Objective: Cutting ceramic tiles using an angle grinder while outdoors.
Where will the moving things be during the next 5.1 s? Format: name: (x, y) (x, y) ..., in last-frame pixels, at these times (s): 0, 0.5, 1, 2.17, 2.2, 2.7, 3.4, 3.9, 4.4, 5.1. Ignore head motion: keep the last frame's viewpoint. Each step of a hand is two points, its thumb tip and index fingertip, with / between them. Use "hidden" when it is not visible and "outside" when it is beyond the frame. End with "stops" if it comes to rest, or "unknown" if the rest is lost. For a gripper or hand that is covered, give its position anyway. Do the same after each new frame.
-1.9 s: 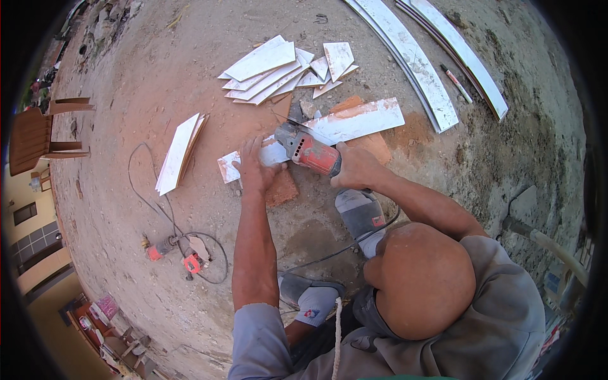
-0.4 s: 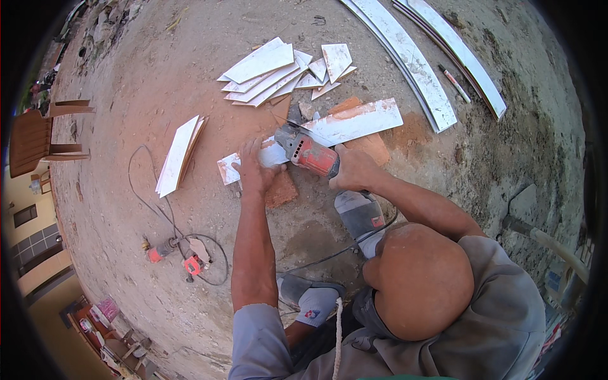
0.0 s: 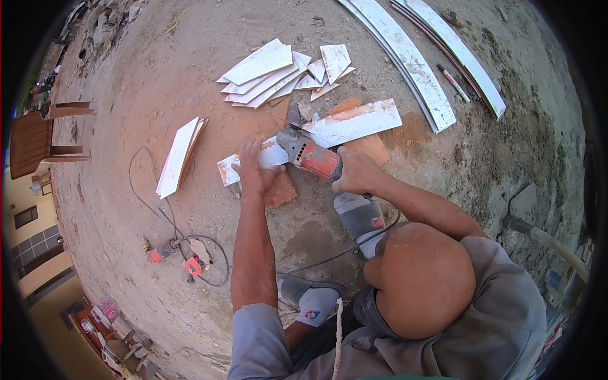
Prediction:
red and grey angle grinder: (311, 155) (311, 155) (313, 156) (313, 155) (313, 155) (321, 159) (317, 158) (324, 161) (322, 160) (330, 165)
right hand: (339, 185)/(344, 160) (339, 185)/(345, 162) (341, 186)/(347, 162) (341, 188)/(347, 164) (342, 188)/(347, 164) (349, 192)/(354, 166) (346, 189)/(351, 164) (355, 193)/(359, 167) (350, 193)/(355, 166) (359, 197)/(363, 170)

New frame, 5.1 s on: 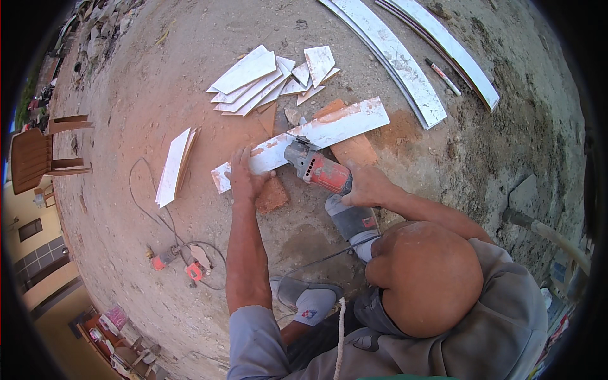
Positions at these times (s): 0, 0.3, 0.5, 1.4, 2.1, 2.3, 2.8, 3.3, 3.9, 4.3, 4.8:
red and grey angle grinder: (318, 168) (317, 167) (316, 166) (324, 170) (327, 170) (328, 171) (331, 172) (333, 173) (327, 170) (317, 165) (309, 161)

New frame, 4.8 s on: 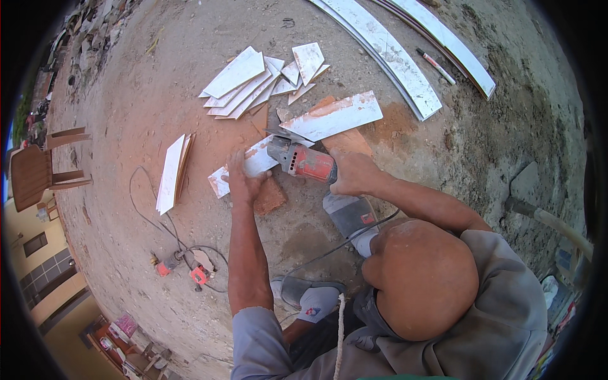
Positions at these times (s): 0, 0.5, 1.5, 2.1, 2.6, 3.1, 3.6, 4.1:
red and grey angle grinder: (303, 160) (312, 163) (346, 115) (330, 115) (327, 118) (317, 126) (293, 143) (269, 165)
white ceramic tile strip: (256, 161) (256, 162) (259, 168) (252, 165) (245, 158) (251, 173) (254, 171) (245, 175)
left hand: (268, 175)/(242, 150) (267, 176)/(241, 151) (265, 181)/(242, 157) (278, 155)/(236, 176) (273, 170)/(234, 177) (248, 193)/(218, 182) (238, 183)/(233, 184) (245, 181)/(235, 183)
right hand: (338, 186)/(338, 159) (344, 193)/(345, 163) (359, 159)/(366, 135) (343, 159)/(352, 132) (341, 160)/(348, 133) (334, 167)/(340, 137) (321, 180)/(325, 146) (301, 190)/(301, 158)

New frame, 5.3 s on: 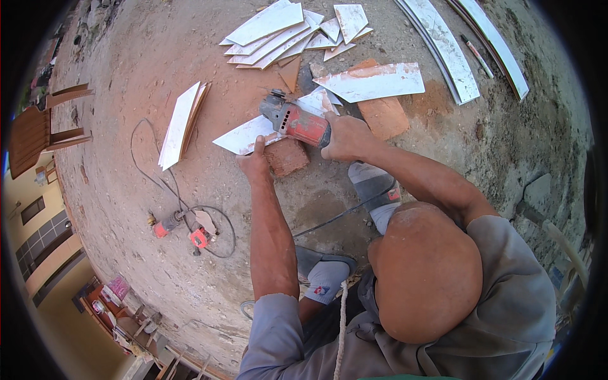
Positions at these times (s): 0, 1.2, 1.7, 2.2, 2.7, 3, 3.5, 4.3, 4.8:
right hand: (331, 151)/(333, 119) (332, 152)/(332, 117) (332, 153)/(333, 116) (332, 153)/(333, 117) (333, 152)/(334, 117) (334, 153)/(334, 116) (336, 155)/(337, 118) (340, 156)/(344, 127) (339, 156)/(343, 128)

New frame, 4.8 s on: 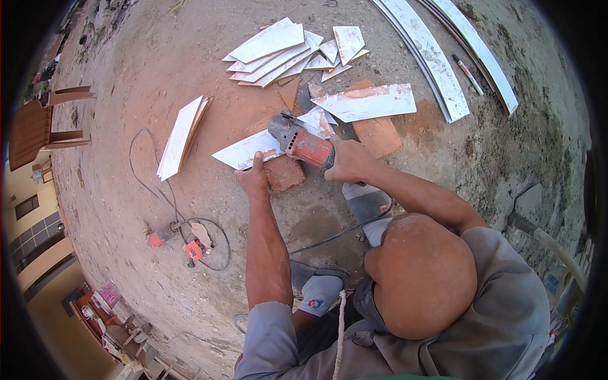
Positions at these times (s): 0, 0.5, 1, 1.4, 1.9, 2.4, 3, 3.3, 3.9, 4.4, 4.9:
red and grey angle grinder: (302, 143) (310, 147) (308, 146) (312, 149) (312, 148) (312, 149) (316, 151) (312, 148) (320, 153) stops
right hand: (333, 173)/(338, 147) (341, 179)/(346, 153) (338, 178)/(344, 151) (341, 181)/(348, 155) (341, 181)/(348, 155) (342, 182)/(348, 156) (346, 184)/(352, 159) (343, 181)/(347, 156) (349, 187)/(356, 161) stops

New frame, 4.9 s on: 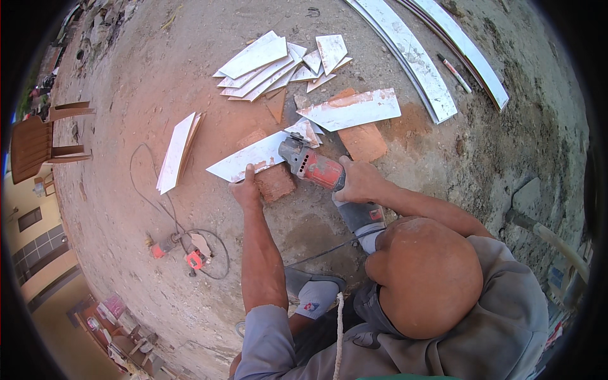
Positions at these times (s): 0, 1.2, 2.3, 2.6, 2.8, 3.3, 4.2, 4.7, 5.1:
red and grey angle grinder: (312, 163) (317, 166) (322, 168) (323, 169) (325, 170) (328, 171) (334, 172) (314, 165) (307, 162)
right hand: (340, 196)/(348, 169) (346, 198)/(353, 172) (350, 199)/(356, 174) (353, 200)/(358, 174) (355, 201)/(359, 175) (358, 202)/(361, 176) (361, 202)/(364, 177) (343, 195)/(349, 169) (338, 191)/(343, 167)

